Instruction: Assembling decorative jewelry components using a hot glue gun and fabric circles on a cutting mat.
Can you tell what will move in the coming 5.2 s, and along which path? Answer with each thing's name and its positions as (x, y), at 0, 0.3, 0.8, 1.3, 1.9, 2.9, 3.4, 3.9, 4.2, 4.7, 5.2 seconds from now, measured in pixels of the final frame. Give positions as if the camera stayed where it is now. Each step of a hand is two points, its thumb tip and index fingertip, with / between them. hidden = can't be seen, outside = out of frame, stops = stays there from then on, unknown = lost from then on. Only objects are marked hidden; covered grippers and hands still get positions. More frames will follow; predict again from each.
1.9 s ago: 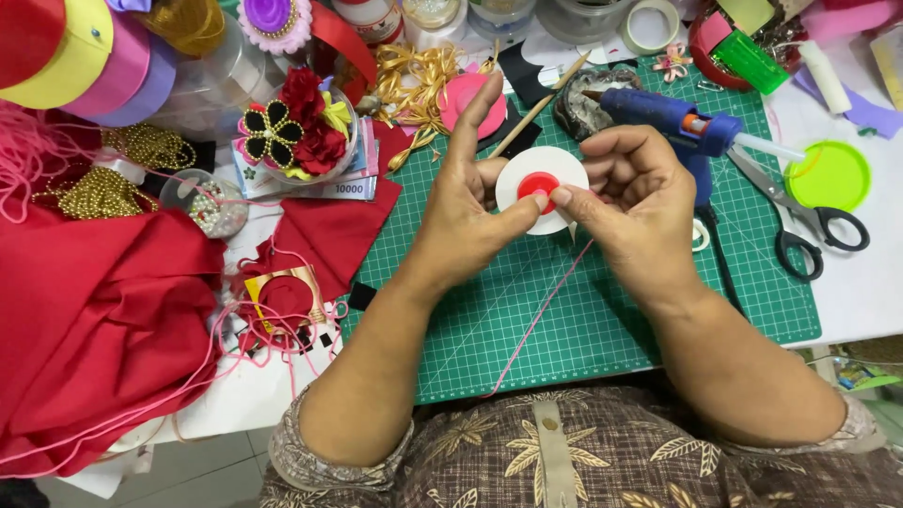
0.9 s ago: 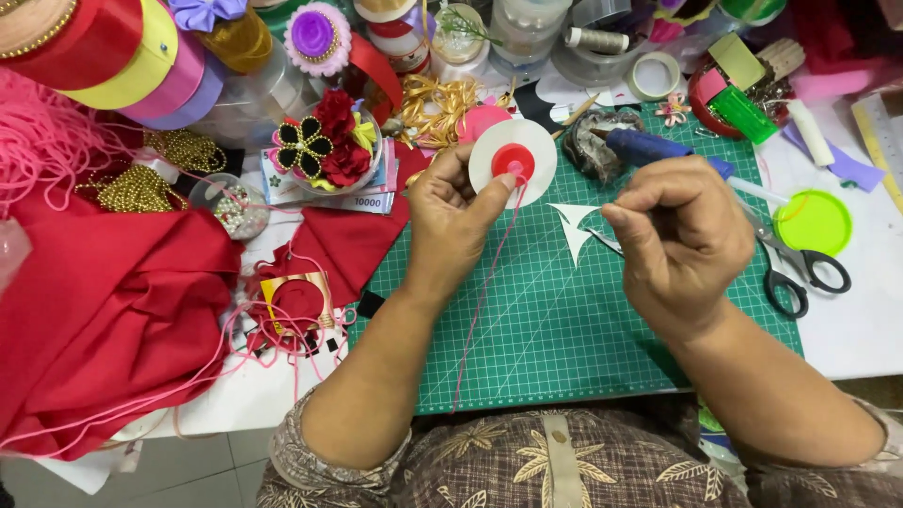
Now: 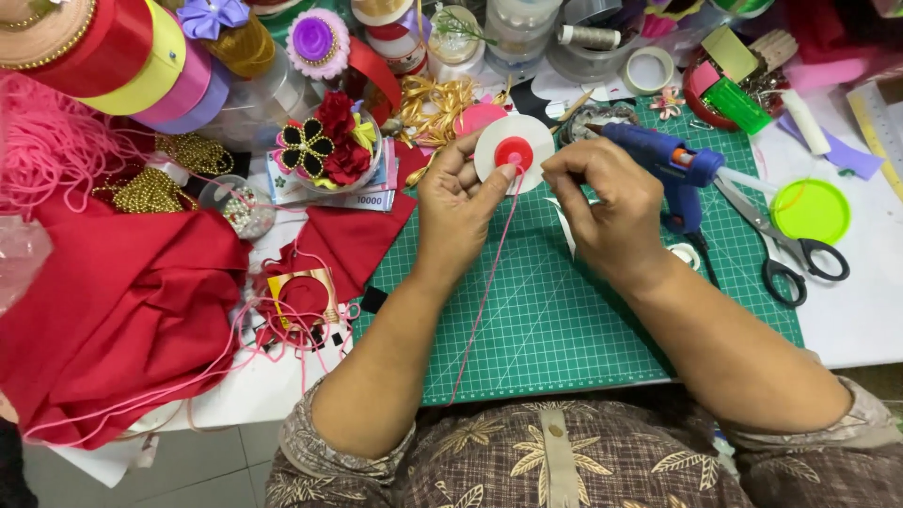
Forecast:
white disc with red bottle cap: (514, 154) (527, 163) (533, 171) (523, 214) (519, 226) stops
pink cord: (483, 299) (490, 302) (488, 309) (481, 327) (475, 334) stops
left hand: (513, 165)/(494, 125) (535, 180)/(515, 138) (536, 184)/(519, 146) (526, 218)/(539, 192) (560, 200)/(551, 189) (531, 189)/(534, 195) (493, 178)/(504, 194) (546, 189)/(550, 178) (539, 187)/(546, 185) (528, 200)/(530, 209) (488, 165)/(491, 200)
right hand: (545, 159)/(546, 173) (538, 174)/(537, 163) (543, 171)/(543, 178) (579, 172)/(570, 171) (571, 181)/(556, 178) (556, 194)/(541, 186) (557, 191)/(543, 183) (557, 189)/(544, 180) (555, 188)/(543, 183) (544, 201)/(531, 196) (558, 198)/(553, 219)

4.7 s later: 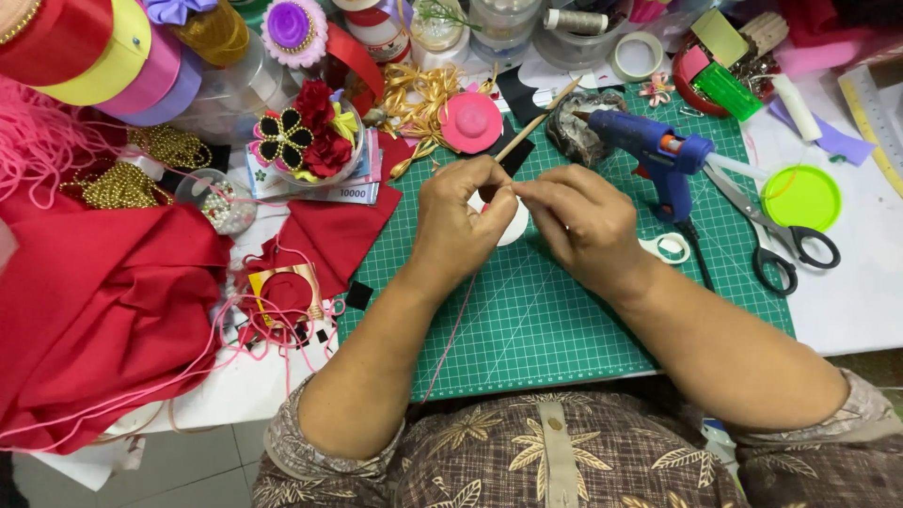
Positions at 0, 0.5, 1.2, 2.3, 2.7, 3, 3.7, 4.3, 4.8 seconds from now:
white disc with red bottle cap: (504, 219) (504, 219) (495, 216) (476, 157) (499, 172) (523, 176) (513, 193) (528, 182) (493, 153)
pink cord: (456, 325) (456, 325) (456, 325) (439, 304) (446, 316) (456, 315) (463, 311) (470, 308) (454, 291)
left hand: (511, 189)/(513, 199) (469, 154)/(474, 190) (478, 185)/(472, 207) (480, 152)/(423, 84) (508, 173)/(440, 88) (539, 187)/(518, 122) (470, 145)/(453, 103) (478, 143)/(513, 134) (497, 156)/(493, 142)
right hand: (526, 190)/(513, 185) (539, 187)/(536, 209) (504, 226)/(500, 199) (559, 193)/(565, 176) (547, 176)/(541, 156) (547, 168)/(546, 166) (537, 184)/(533, 182) (554, 169)/(553, 166) (573, 164)/(573, 152)

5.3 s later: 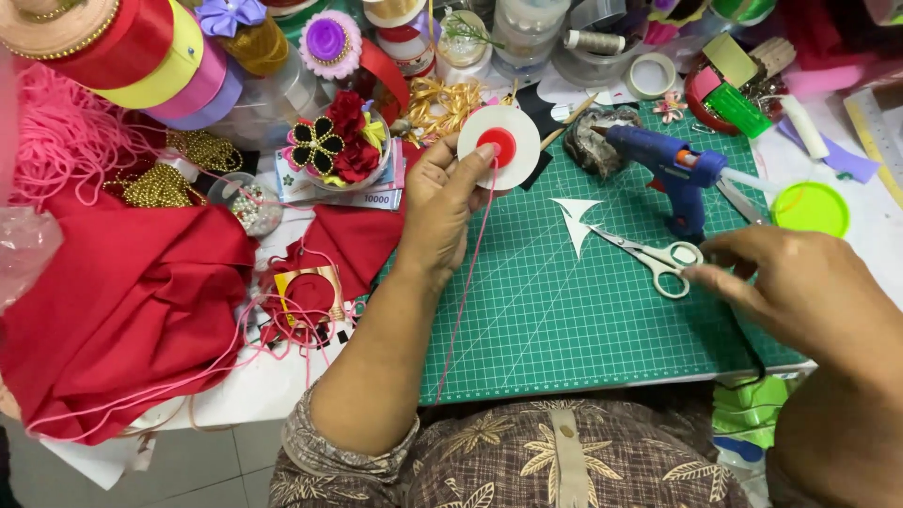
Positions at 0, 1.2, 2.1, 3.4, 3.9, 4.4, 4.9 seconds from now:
blue hot glue gun: (669, 161) (619, 200) (613, 202) (611, 201) (616, 198) stops
left hand: (492, 150)/(486, 132) (492, 150)/(478, 131) (498, 153)/(484, 136) (501, 156)/(486, 137) (503, 158)/(487, 137) (511, 162)/(494, 141) (511, 163)/(495, 142)
right hand: (690, 283)/(712, 260) (607, 222)/(617, 203) (601, 223)/(612, 213) (601, 221)/(612, 216) (606, 219)/(619, 209) stops

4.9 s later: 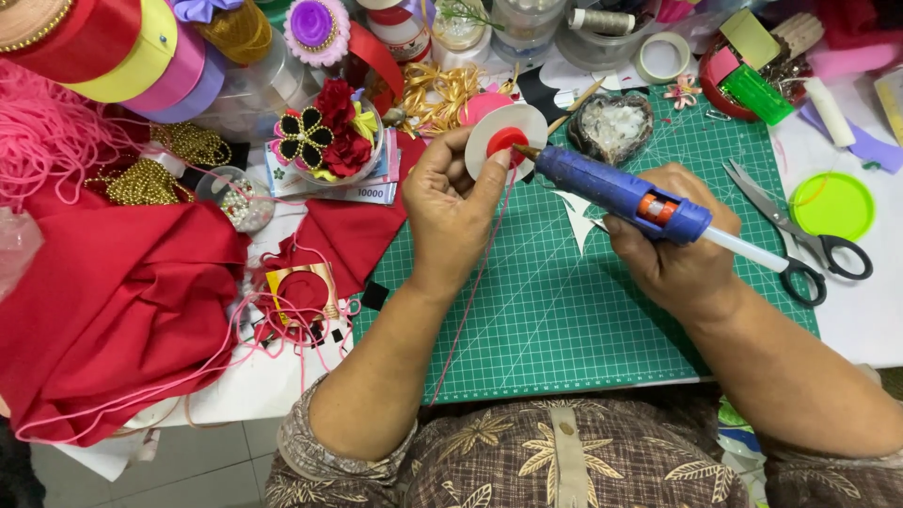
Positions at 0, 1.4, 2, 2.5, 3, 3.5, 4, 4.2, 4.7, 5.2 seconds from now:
white disc with red bottle cap: (506, 144) (504, 142) (493, 136) (487, 133) (485, 133) (496, 139) (489, 135) (486, 146) (495, 160) (518, 163)
blue hot glue gun: (622, 195) (624, 193) (711, 120) (687, 118) (653, 137) stops
pink cord: (471, 291) (470, 290) (466, 289) (461, 287) (460, 286) (468, 288) (549, 302) (551, 304) (549, 311) (538, 305)
left hand: (508, 156)/(491, 134) (506, 154)/(489, 132) (495, 145)/(479, 125) (483, 140)/(468, 115) (481, 139)/(465, 117) (500, 141)/(478, 123) (494, 134)/(475, 109) (490, 146)/(475, 111) (492, 159)/(471, 105) (512, 166)/(504, 120)
right hand: (610, 216)/(626, 204) (611, 214)/(628, 207) (693, 147)/(684, 147) (679, 156)/(682, 151) (773, 138)/(831, 11) (506, 249)/(502, 217) (570, 177)/(570, 172) (562, 183)/(563, 178) (558, 187)/(557, 181) (554, 190)/(557, 185)

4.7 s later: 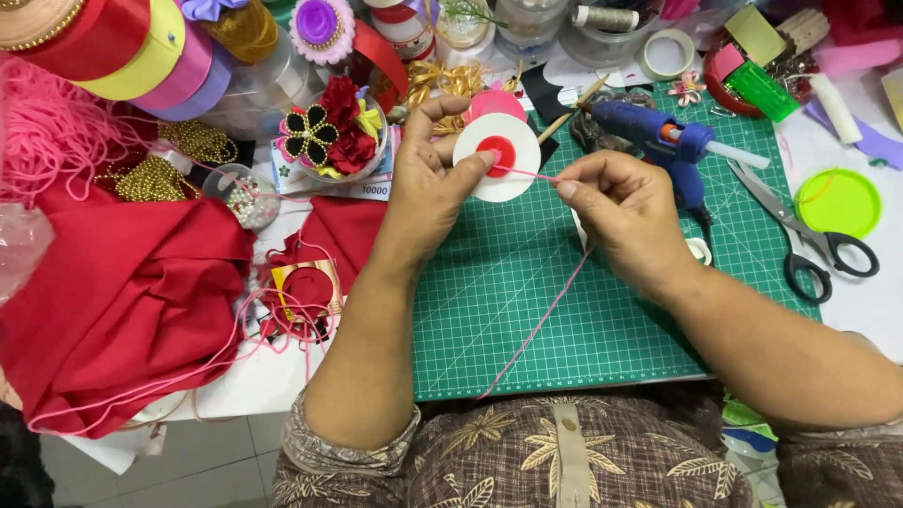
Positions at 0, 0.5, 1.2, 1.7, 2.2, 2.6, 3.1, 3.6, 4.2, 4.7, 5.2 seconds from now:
white disc with red bottle cap: (497, 157) (519, 160) (530, 169) (530, 171) (529, 170) (531, 170) (532, 175) (535, 183) (548, 173) stops
left hand: (493, 156)/(473, 102) (513, 163)/(505, 118) (522, 169)/(515, 120) (527, 183)/(517, 121) (526, 184)/(516, 121) (525, 187)/(521, 120) (528, 186)/(532, 112) (532, 198)/(546, 125) (547, 196)/(540, 125) (563, 196)/(552, 129) (558, 193)/(555, 146)
right hand: (559, 184)/(558, 178) (555, 187)/(558, 181) (559, 187)/(565, 179) (555, 189)/(563, 183) (556, 191)/(561, 184) (556, 191)/(561, 184) (561, 186)/(568, 178) (556, 190)/(562, 174) (571, 179)/(575, 167) (568, 177)/(579, 172) (560, 186)/(570, 181)

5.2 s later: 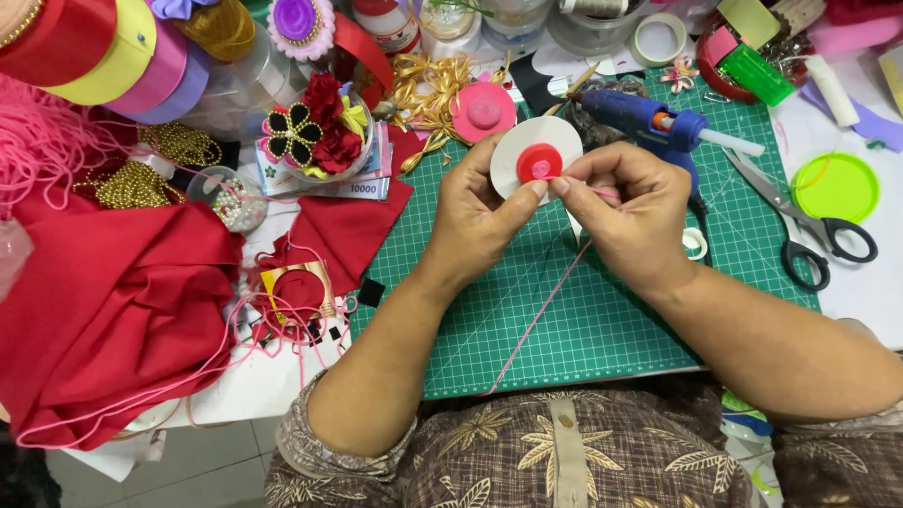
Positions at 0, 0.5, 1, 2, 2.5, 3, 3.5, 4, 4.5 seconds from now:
left hand: (550, 186)/(545, 138) (542, 191)/(541, 144) (536, 199)/(542, 155) (509, 204)/(521, 114) (359, 134)/(369, 161) (515, 156)/(513, 109) (541, 181)/(499, 108) (539, 181)/(486, 99) (545, 174)/(476, 91)
right hand: (552, 179)/(562, 173) (550, 179)/(560, 168) (554, 178)/(563, 170) (552, 174)/(558, 168) (563, 169)/(564, 164) (568, 165)/(570, 158) (560, 169)/(564, 163) (556, 179)/(564, 171) (554, 177)/(562, 172)

